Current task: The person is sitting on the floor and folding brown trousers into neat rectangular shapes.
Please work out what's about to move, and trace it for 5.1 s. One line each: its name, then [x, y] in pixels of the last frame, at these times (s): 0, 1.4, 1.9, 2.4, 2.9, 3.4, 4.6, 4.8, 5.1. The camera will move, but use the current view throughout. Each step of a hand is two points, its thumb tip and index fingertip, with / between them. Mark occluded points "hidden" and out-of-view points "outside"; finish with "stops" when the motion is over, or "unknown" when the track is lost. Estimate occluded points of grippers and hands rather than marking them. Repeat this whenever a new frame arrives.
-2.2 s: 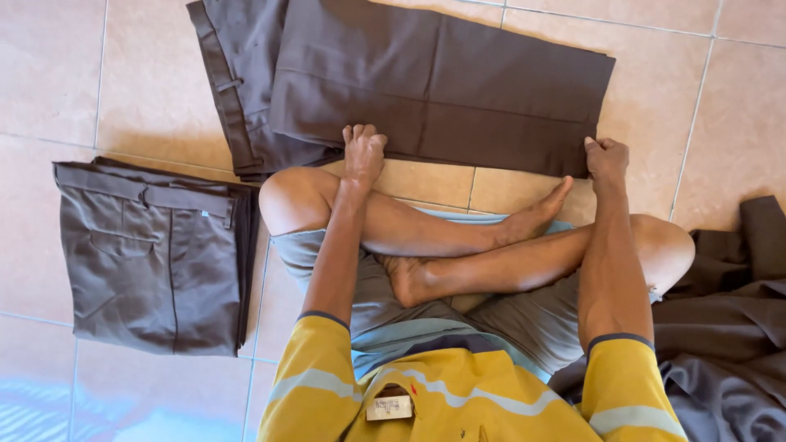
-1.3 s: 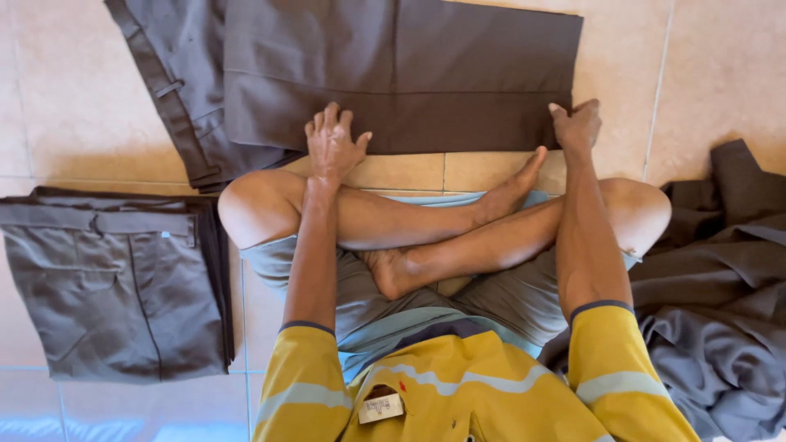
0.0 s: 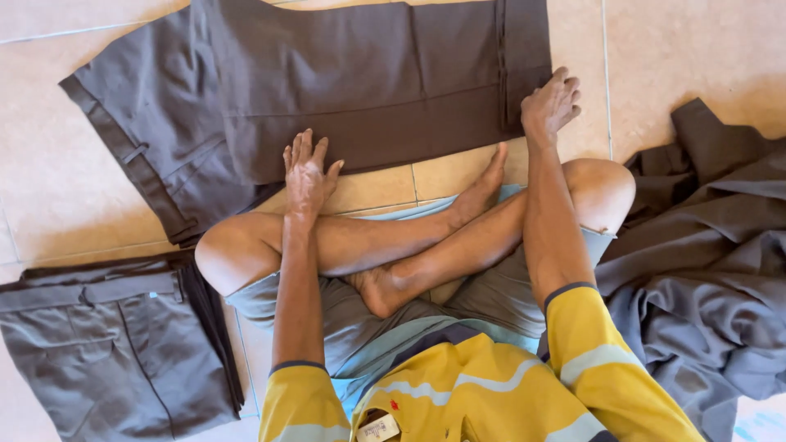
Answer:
brown trousers: [325, 98] [301, 91] [356, 95] [348, 100] [335, 103] [323, 105] [317, 86] [340, 92] [328, 102]
left hand: [339, 165]/[325, 142] [339, 164]/[343, 162] [355, 165]/[352, 160] [356, 161]/[343, 142] [338, 142]/[327, 138] [338, 132]/[330, 137] [382, 181]/[383, 165] [394, 161]/[400, 157] [358, 160]/[333, 139]
right hand: [534, 94]/[549, 81] [487, 76]/[500, 69] [506, 76]/[531, 67] [433, 105]/[432, 90] [491, 84]/[502, 83] [490, 92]/[497, 95] [391, 111]/[413, 113] [422, 105]/[441, 101] [369, 157]/[384, 116]

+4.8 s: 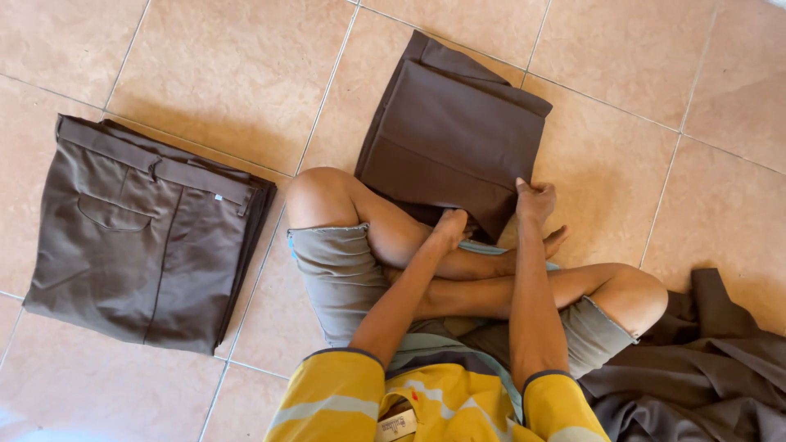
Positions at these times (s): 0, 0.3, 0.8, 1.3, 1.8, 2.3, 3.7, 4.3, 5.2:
brown trousers: [452, 138] [452, 141] [454, 142] [451, 145] [491, 113] [486, 139] [523, 144] stops
left hand: [472, 212]/[476, 211] [453, 198]/[440, 171] [397, 149]/[370, 135] [400, 117]/[390, 106] [500, 166]/[517, 158] [446, 189]/[448, 182] [449, 178]/[444, 172] [439, 180]/[434, 181] [420, 169]/[411, 164]
right hand: [515, 178]/[532, 182] [461, 200]/[491, 173] [452, 200]/[484, 178] [492, 185]/[496, 175] [534, 196]/[499, 194] [517, 193]/[530, 192] [490, 204]/[525, 193] stops

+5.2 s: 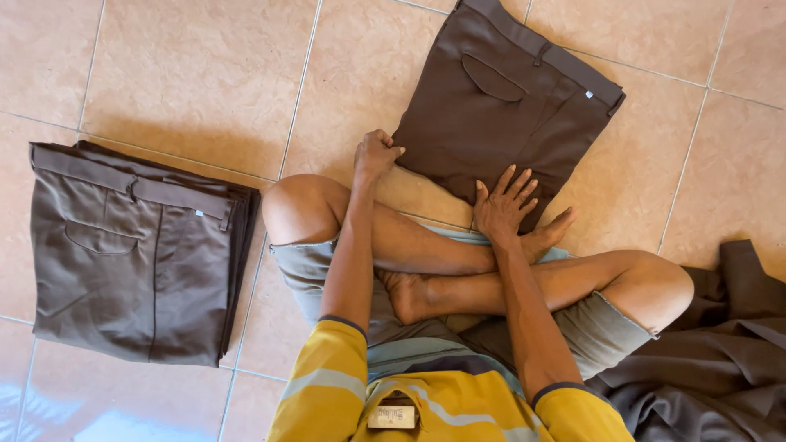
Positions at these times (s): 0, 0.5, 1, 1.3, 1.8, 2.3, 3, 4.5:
brown trousers: [506, 110] [506, 110] [509, 107] [497, 111] [467, 110] [469, 102] [448, 112] [464, 109]
left hand: [402, 148]/[392, 144] [396, 148]/[387, 143] [406, 140]/[397, 134] [367, 142]/[360, 141] [355, 122]/[336, 117] [471, 169]/[450, 138] [439, 145]/[410, 122] [385, 117]/[365, 104]
right hand: [478, 180]/[514, 164] [481, 182]/[515, 168] [477, 183]/[516, 166] [474, 183]/[513, 166] [474, 180]/[481, 171] [478, 188]/[472, 183] [509, 163]/[533, 152] [522, 142]/[538, 149]

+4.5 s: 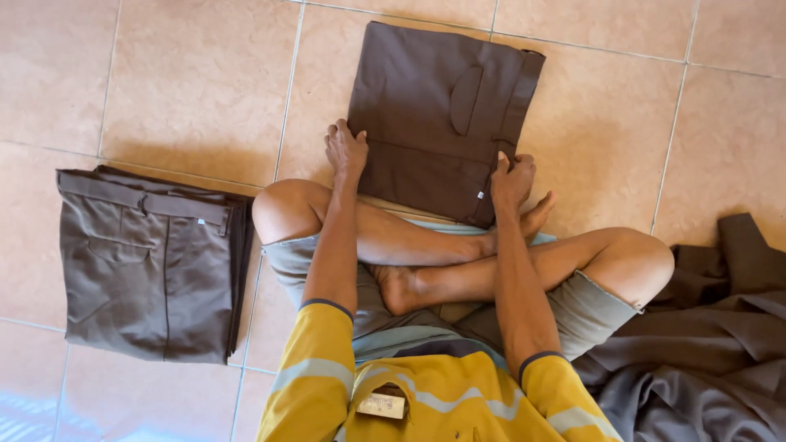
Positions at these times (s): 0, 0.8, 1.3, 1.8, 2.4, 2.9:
brown trousers: [440, 123] [451, 129] [452, 129] [442, 142] [136, 213] [132, 270]
left hand: [365, 134]/[345, 124] [388, 138]/[359, 134] [385, 144]/[359, 134] [376, 153]/[354, 134] [76, 304]/[59, 326] [149, 335]/[162, 345]
right hand: [499, 152]/[516, 158] [509, 152]/[533, 163] [503, 154]/[527, 162] [506, 145]/[515, 144] [220, 134]/[220, 120] [205, 208]/[203, 190]

